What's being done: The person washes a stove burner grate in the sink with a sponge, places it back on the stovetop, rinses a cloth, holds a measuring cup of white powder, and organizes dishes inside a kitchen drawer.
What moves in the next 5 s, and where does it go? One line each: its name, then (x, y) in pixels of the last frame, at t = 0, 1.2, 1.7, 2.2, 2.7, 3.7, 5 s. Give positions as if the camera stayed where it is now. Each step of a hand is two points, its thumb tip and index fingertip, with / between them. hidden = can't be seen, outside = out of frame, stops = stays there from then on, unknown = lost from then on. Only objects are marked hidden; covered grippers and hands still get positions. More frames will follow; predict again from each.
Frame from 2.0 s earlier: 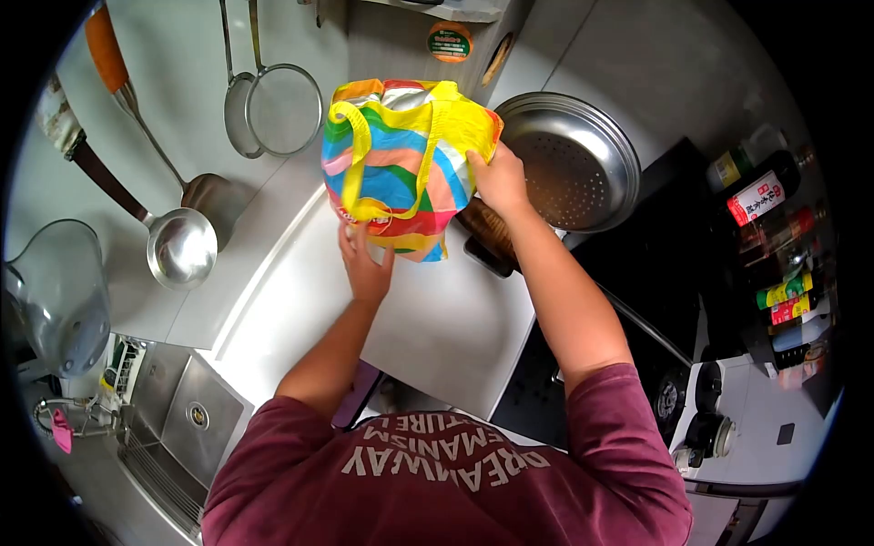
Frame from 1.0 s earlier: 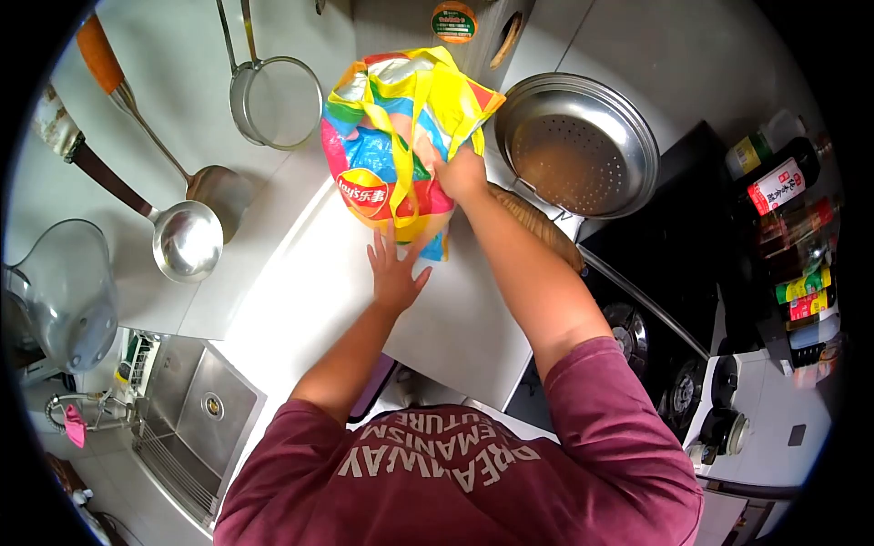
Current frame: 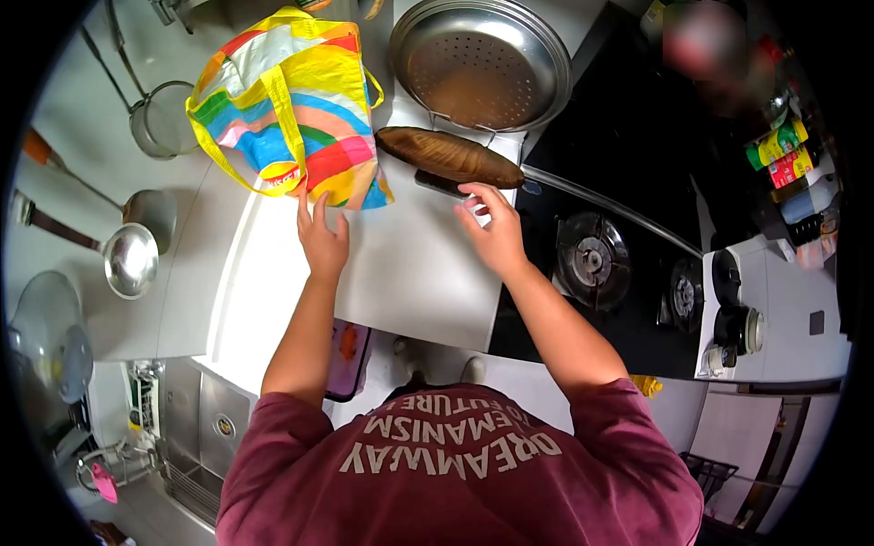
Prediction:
clear ribbed cup of white powder: hidden (758, 333) (758, 333) (758, 333) (764, 332) (717, 350) (429, 543)
left hand: (341, 216)/(330, 194) (690, 378)/(700, 371) (741, 353)/(746, 344) (756, 335)/(760, 325) (759, 340)/(767, 324) (717, 364)/(718, 343) (467, 539)/outside
right hand: (457, 209)/(463, 192) (704, 412)/(709, 410) (741, 392)/(743, 390) (762, 351)/(772, 346) (762, 344)/(779, 331) (725, 377)/(729, 369) (458, 519)/(454, 513)

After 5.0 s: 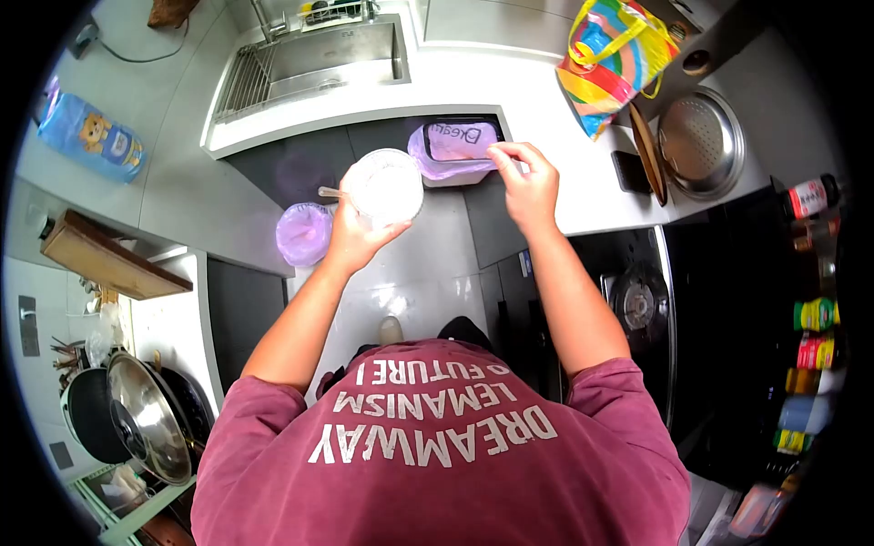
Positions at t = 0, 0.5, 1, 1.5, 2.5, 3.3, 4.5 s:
clear ribbed cup of white powder: (384, 188) (391, 91) (422, 64) (614, 105) (797, 306) (794, 201) hidden
left hand: (408, 223)/(366, 167) (418, 105)/(378, 74) (444, 79)/(409, 45) (608, 120)/(616, 81) (790, 323)/(807, 284) (796, 209)/(797, 187) (606, 537)/(618, 537)
right hand: (491, 153)/(494, 151) (468, 102)/(478, 107) (476, 105)/(476, 89) (598, 127)/(636, 115) (783, 316)/(800, 318) (782, 210)/(804, 219) outside

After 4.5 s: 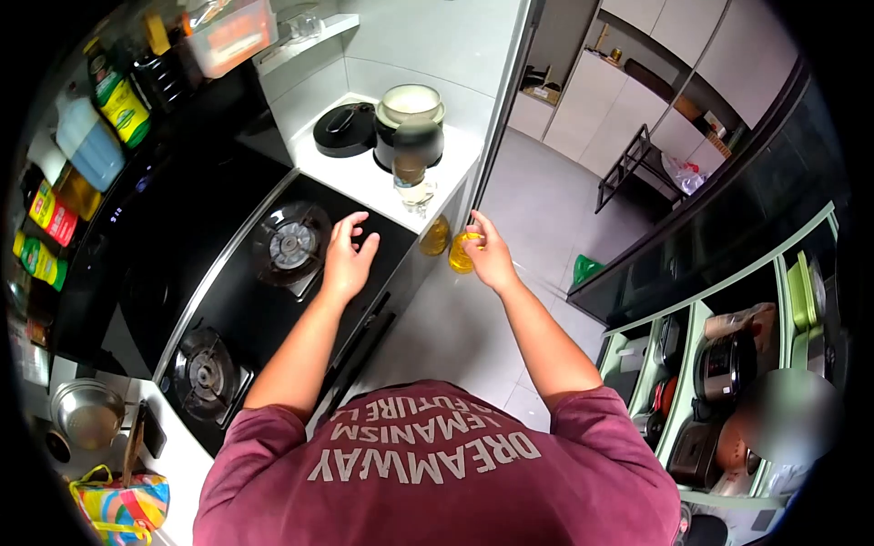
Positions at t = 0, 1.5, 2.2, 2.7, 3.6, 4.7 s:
cream ribbed shallow bowl: (411, 105) (397, 98) (357, 297) (298, 341) stops
light green plate: (410, 113) (393, 104) (356, 306) (302, 343) stops
pull-out dish drawer: hidden hidden hidden hidden (346, 350) (350, 382)
left hand: (374, 238)/(364, 217) (372, 110)/(362, 106) (350, 331)/(343, 329) (286, 369)/(279, 366) (319, 383)/(307, 385) (358, 431)/(341, 425)
right hand: (462, 243)/(472, 211) (427, 91)/(429, 80) (374, 270)/(356, 259) (316, 319)/(305, 303) (340, 317)/(337, 309) (349, 364)/(347, 359)

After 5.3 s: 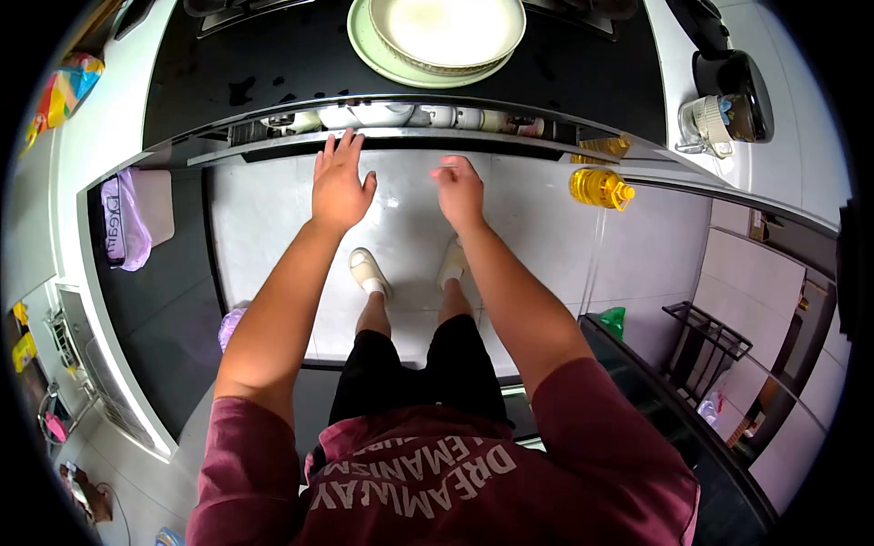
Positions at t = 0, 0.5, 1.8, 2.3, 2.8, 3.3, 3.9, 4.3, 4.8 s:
cream ribbed shallow bowl: (447, 27) (447, 27) (448, 16) (452, 48) (341, 224) (446, 213) (583, 184) (575, 170) (557, 151)
pull-out dish drawer: (403, 145) (403, 203) (407, 212) stops
left hand: (368, 174)/(361, 137) (368, 209)/(363, 190) (364, 153)/(355, 120) (221, 102)/(277, 89) (292, 265)/(295, 238) (334, 234)/(331, 211) (496, 202)/(491, 195) (561, 202)/(552, 185) (554, 193)/(546, 191)
right hand: (441, 173)/(440, 156) (461, 211)/(460, 200) (500, 34)/(514, 42) (520, 86)/(522, 73) (407, 234)/(409, 195) (511, 206)/(492, 191) (608, 169)/(616, 174) (575, 159)/(596, 140) (544, 167)/(567, 137)

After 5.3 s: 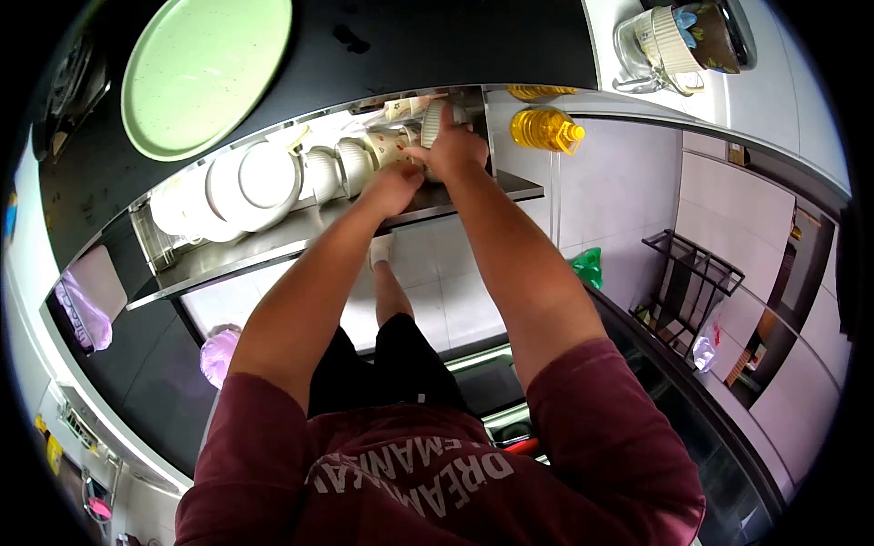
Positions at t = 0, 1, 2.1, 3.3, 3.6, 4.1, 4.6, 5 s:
light green plate: (205, 71) (213, 49) (100, 326) (136, 243) (143, 216) (129, 236) (137, 237) (137, 237)
pull-out dish drawer: (328, 229) (328, 229) (328, 229) (328, 229) (328, 229) (328, 229) (308, 227) (310, 202)
left hand: (420, 176)/(415, 173) (118, 309)/(119, 294) (94, 350)/(96, 341) (128, 254)/(132, 248) (146, 235)/(147, 233) (134, 262)/(127, 256) (185, 286)/(191, 284) (179, 263)/(178, 260)
right hand: (409, 151)/(448, 105) (265, 68)/(269, 87) (159, 258)/(152, 241) (163, 239)/(155, 233) (164, 239)/(156, 234) (166, 240)/(157, 232) (256, 242)/(257, 229) (324, 223)/(337, 216)

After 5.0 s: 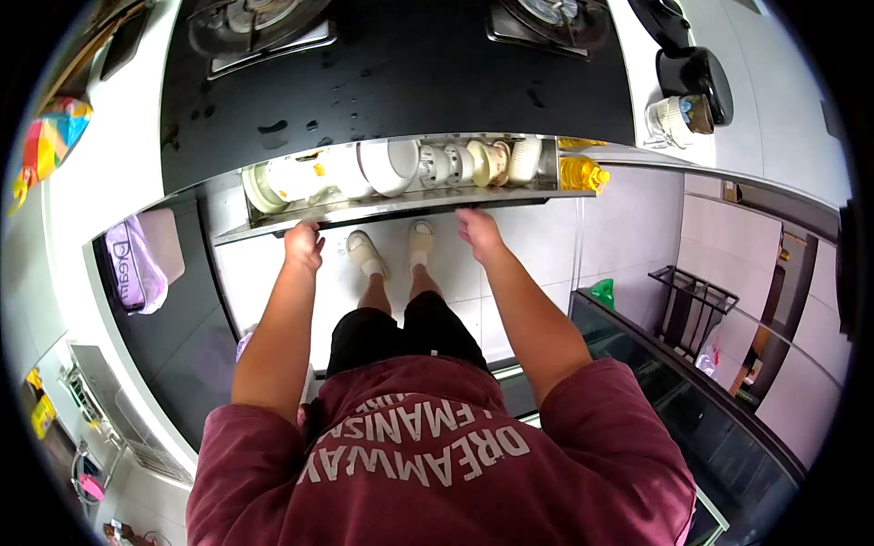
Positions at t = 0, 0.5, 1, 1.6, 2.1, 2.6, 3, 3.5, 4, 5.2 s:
pull-out dish drawer: (403, 207) (396, 164) (391, 163) (405, 205) (399, 232) (383, 233) (383, 233) (383, 233) (383, 233) (392, 227)
left hand: (316, 222)/(314, 220) (335, 197)/(294, 187) (295, 176)/(297, 179) (307, 215)/(319, 219) (314, 241)/(327, 255) (261, 195)/(244, 198) (269, 199)/(262, 200) (276, 199)/(271, 198) (265, 202)/(265, 197) (339, 248)/(337, 226)
right hand: (460, 212)/(462, 210) (448, 173)/(453, 170) (470, 152)/(463, 157) (463, 190)/(470, 201) (394, 201)/(388, 185) (352, 203)/(328, 182) (346, 205)/(322, 182) (332, 205)/(313, 181) (333, 200)/(319, 181) (379, 227)/(379, 203)

